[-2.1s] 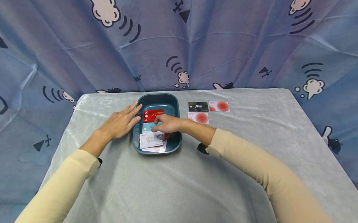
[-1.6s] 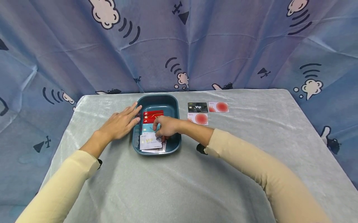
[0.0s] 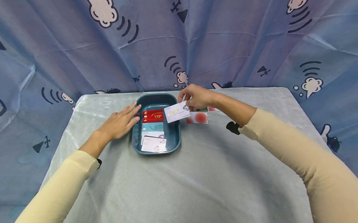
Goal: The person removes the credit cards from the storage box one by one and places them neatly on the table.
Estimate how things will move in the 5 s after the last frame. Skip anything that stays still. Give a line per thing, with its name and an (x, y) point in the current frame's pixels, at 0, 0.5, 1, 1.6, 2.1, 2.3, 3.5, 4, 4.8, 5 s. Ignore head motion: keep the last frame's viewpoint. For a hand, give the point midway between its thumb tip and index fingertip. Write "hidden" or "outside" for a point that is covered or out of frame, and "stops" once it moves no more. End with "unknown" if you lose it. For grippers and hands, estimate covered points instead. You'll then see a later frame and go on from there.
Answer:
white VIP card with gold lettering: (177, 112) (197, 106) (213, 109) (220, 115) stops
right hand: (189, 105) (210, 99) (226, 104) (232, 109) (233, 113) (232, 114) (199, 103) (178, 111) (164, 117) (164, 118)

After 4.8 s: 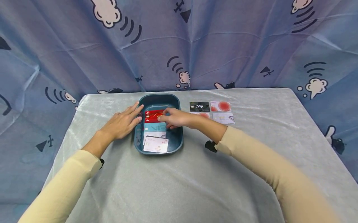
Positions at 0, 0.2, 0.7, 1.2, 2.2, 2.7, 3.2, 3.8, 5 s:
teal VIP card: (155, 127) (155, 127) (155, 127) (153, 127) (154, 127) (153, 127) (153, 125) (152, 125) (169, 116)
right hand: (167, 118) (166, 118) (165, 117) (165, 116) (165, 115) (164, 114) (163, 113) (163, 114) (179, 106)

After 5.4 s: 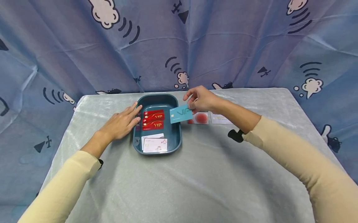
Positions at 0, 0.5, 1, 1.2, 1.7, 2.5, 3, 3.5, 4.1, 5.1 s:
teal VIP card: (181, 114) (198, 117) (200, 126) (200, 128) stops
right hand: (192, 105) (208, 107) (210, 117) (211, 120) (214, 123) (195, 113) (174, 112) (164, 122) (160, 132) (158, 137)

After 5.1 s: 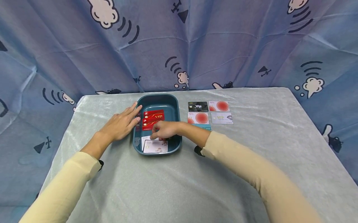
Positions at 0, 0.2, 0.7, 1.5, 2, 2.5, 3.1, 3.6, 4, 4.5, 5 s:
pale pink illustrated card: (156, 146) (155, 146) (155, 146) (159, 143) (168, 129) (181, 120) (207, 121) (223, 126) (226, 130) stops
right hand: (158, 138) (158, 138) (163, 138) (168, 136) (177, 123) (191, 113) (216, 112) (232, 119) (235, 124) stops

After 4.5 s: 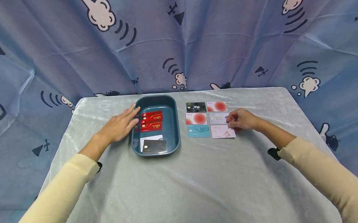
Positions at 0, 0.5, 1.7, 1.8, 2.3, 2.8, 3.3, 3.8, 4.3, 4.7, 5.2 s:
plain black VIP card: (154, 146) (154, 146) (154, 146) (154, 146) (154, 146) (152, 146) (150, 145) (149, 143) stops
right hand: (233, 125) (233, 124) (171, 120) (169, 123) (164, 132) (161, 134) stops

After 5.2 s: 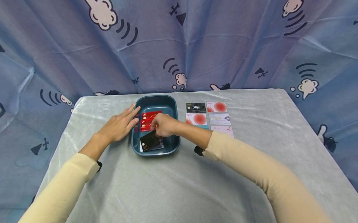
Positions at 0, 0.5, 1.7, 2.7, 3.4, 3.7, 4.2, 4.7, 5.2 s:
plain black VIP card: (150, 141) (157, 136) (184, 120) (201, 135) (201, 143) stops
right hand: (160, 133) (169, 129) (199, 112) (216, 129) (215, 138) (215, 140) (214, 142) (214, 141) (204, 124)

